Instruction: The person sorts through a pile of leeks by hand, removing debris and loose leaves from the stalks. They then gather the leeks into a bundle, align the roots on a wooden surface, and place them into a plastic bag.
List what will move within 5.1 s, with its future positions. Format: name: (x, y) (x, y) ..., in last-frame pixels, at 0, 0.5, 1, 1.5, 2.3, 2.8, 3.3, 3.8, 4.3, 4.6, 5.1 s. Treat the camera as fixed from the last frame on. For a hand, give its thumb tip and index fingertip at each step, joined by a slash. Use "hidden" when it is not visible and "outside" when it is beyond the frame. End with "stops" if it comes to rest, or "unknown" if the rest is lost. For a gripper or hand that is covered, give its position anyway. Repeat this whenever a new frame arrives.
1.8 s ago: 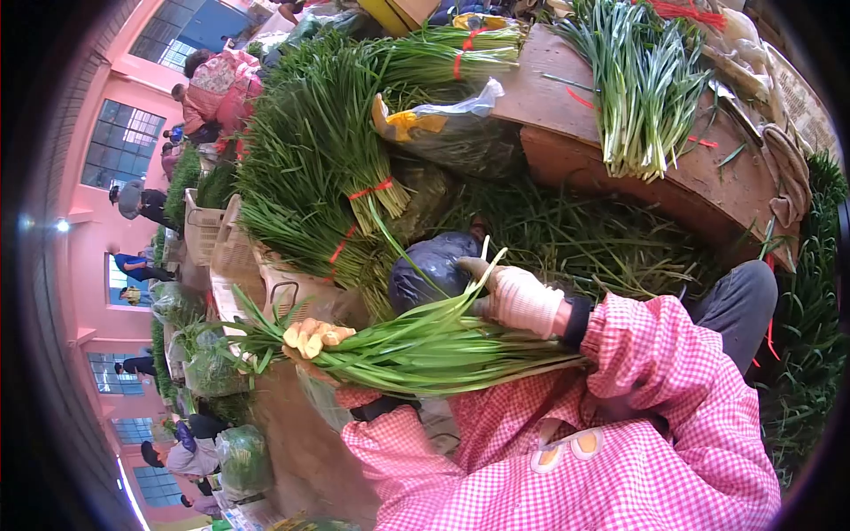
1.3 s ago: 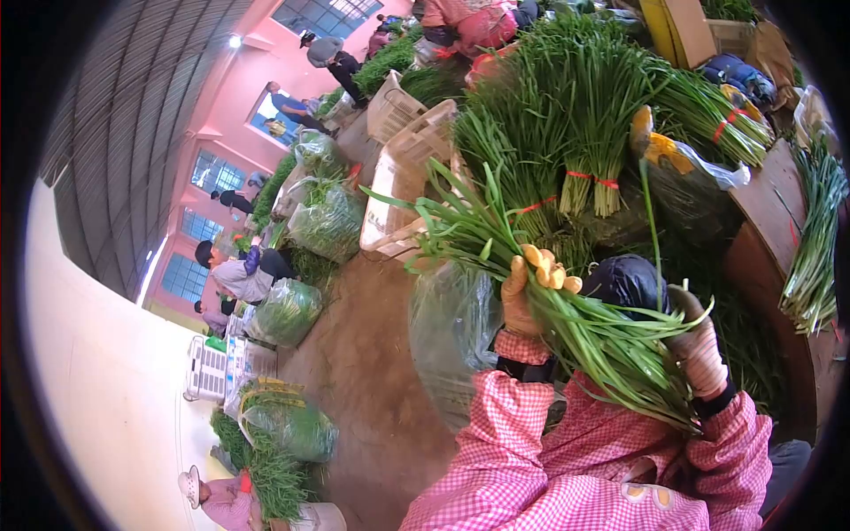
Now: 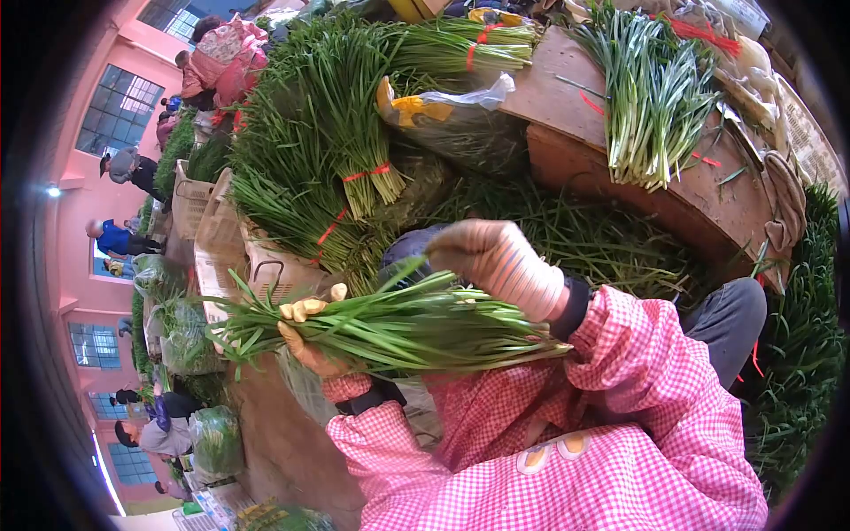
bunch of green leeks: (398, 329) (408, 329) (387, 331) (415, 327) (413, 324) (400, 336) (428, 324) (394, 340) (420, 326) (408, 327) (424, 314)
left hand: (281, 326)/(292, 321) (289, 326)/(299, 329) (273, 330)/(280, 330) (295, 347)/(299, 331) (299, 354)/(305, 339) (303, 351)/(310, 335) (306, 352)/(312, 342) (303, 346)/(309, 334) (306, 353)/(308, 334) (293, 355)/(296, 329) (307, 352)/(308, 327)
right hand: (435, 265)/(428, 252) (634, 266)/(633, 261) (443, 297)/(445, 296) (515, 303)/(511, 276) (472, 269)/(462, 260) (424, 295)/(414, 282) (563, 264)/(577, 256) (415, 317)/(400, 299) (503, 314)/(488, 296) (432, 251)/(412, 211) (517, 291)/(513, 260)

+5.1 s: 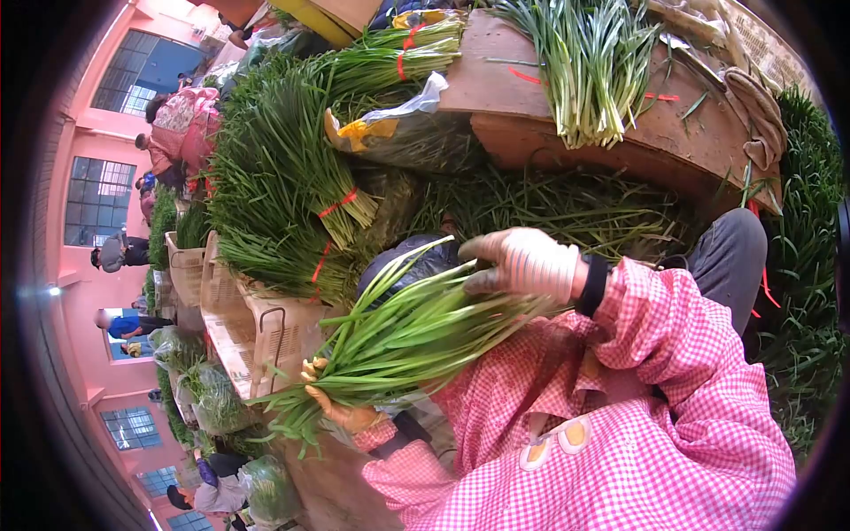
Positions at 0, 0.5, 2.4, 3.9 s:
bunch of green leeks: (405, 332) (411, 319) (407, 302) (421, 305)
left hand: (314, 389)/(308, 366) (331, 381)/(332, 358) (384, 371)/(380, 360) (344, 372)/(351, 356)
right hand: (483, 291)/(474, 260) (528, 235)/(515, 226) (542, 286)/(537, 276) (632, 242)/(634, 242)

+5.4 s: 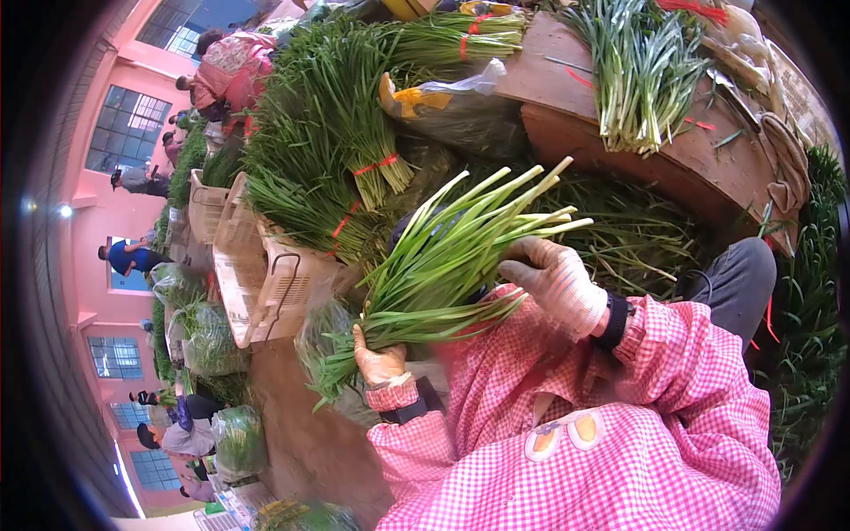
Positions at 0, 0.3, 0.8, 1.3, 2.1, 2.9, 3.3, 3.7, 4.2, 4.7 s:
bunch of green leeks: (432, 272) (431, 273) (435, 267) (435, 269) (434, 263) (444, 257) (434, 261) (437, 267) (415, 276) (427, 264)
left hand: (352, 324)/(361, 310) (352, 324)/(364, 311) (367, 326)/(377, 315) (361, 326)/(373, 314) (368, 328)/(379, 316) (393, 324)/(396, 311) (380, 330)/(393, 316) (407, 326)/(403, 311) (411, 323)/(412, 308) (411, 324)/(412, 309)
right hand: (503, 272)/(497, 260) (475, 275)/(494, 271) (529, 313)/(521, 306) (464, 324)/(471, 319) (537, 225)/(536, 194) (508, 240)/(498, 232) (508, 327)/(506, 314) (504, 253)/(494, 228) (547, 350)/(541, 348) (659, 272)/(655, 275)

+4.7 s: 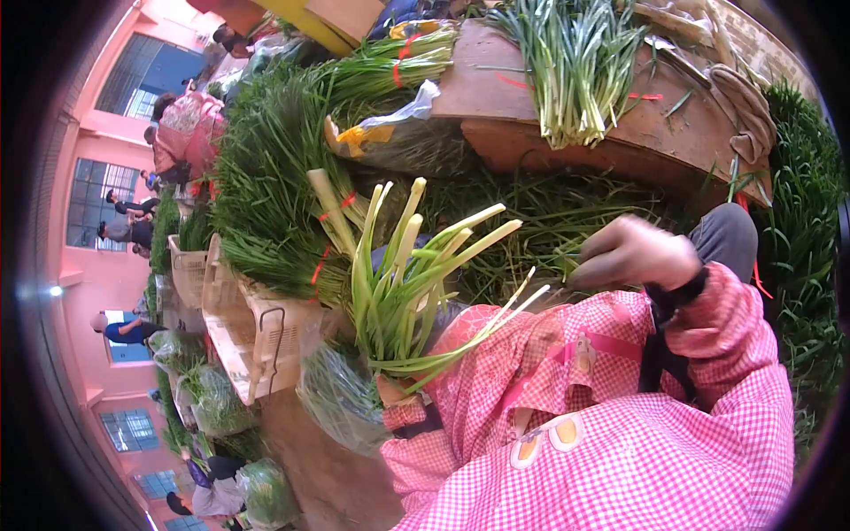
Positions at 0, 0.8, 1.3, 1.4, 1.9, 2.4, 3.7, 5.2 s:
bunch of green leeks: (398, 299) (398, 301) (389, 304) (385, 310) (382, 314) (386, 330) (412, 318) (360, 351)
left hand: (394, 359)/(394, 344) (391, 358)/(393, 342) (390, 347)/(393, 332) (388, 343)/(391, 328) (391, 344)/(394, 330) (394, 363)/(397, 348) (378, 367)/(385, 348) (256, 349)/(264, 336)
right hand: (612, 274)/(610, 277) (545, 248)/(543, 240) (457, 373)/(455, 368) (460, 327)/(462, 323) (444, 256)/(447, 231) (433, 309)/(423, 303) (495, 245)/(497, 252) (397, 267)/(380, 230)

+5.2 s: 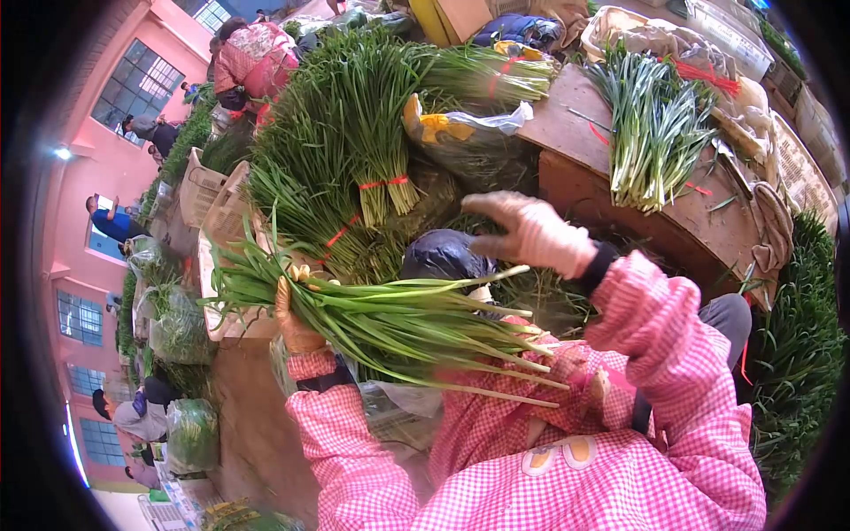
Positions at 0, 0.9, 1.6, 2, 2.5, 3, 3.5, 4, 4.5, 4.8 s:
bunch of green leeks: (392, 323) (352, 364) (341, 359) (337, 365) (343, 315) (411, 197) (575, 119) (767, 197) (729, 235) (724, 233)
left hand: (279, 281)/(294, 272) (220, 360)/(227, 370) (231, 355)/(233, 360) (229, 359)/(230, 365) (187, 253)/(190, 278) (328, 118)/(332, 102) outside/(540, 1) (746, 101)/(738, 95) (704, 235)/(716, 280) (702, 224)/(727, 254)
right hand: (480, 250)/(474, 211) (487, 368)/(468, 303) (415, 330)/(402, 316) (623, 268)/(618, 254) (497, 394)/(438, 342) (517, 379)/(503, 301) (611, 303)/(581, 268) (750, 287)/(732, 260) (728, 283)/(706, 272) (692, 338)/(670, 325)

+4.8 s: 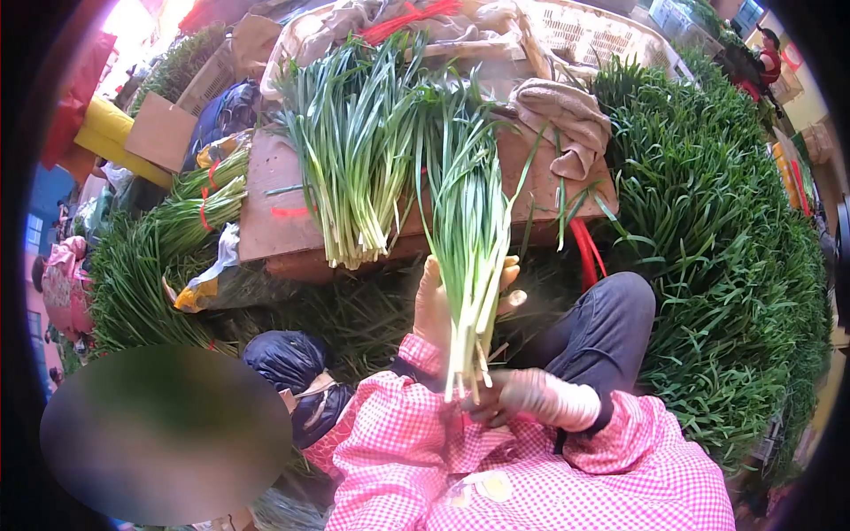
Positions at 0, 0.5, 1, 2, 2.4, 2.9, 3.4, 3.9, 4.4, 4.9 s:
bunch of green leeks: (467, 232) (477, 225) (487, 224) (478, 226) (478, 235) (473, 235) (473, 235) (471, 231) stops
left hand: (423, 257)/(493, 246) (474, 276)/(511, 270) (470, 287)/(511, 276) (446, 294)/(482, 287) (454, 320)/(476, 293) (436, 306)/(473, 294) (450, 302)/(482, 293) (454, 304)/(486, 290) (451, 299)/(480, 289) (443, 293)/(477, 294)
right hand: (483, 402)/(457, 389) (495, 417)/(477, 403) (499, 361)/(499, 349) (495, 283)/(490, 266) (497, 293)/(492, 262) (474, 316)/(482, 302) (494, 329)/(492, 309) (521, 245)/(521, 230) (495, 228)/(500, 224) (472, 360)/(464, 323)

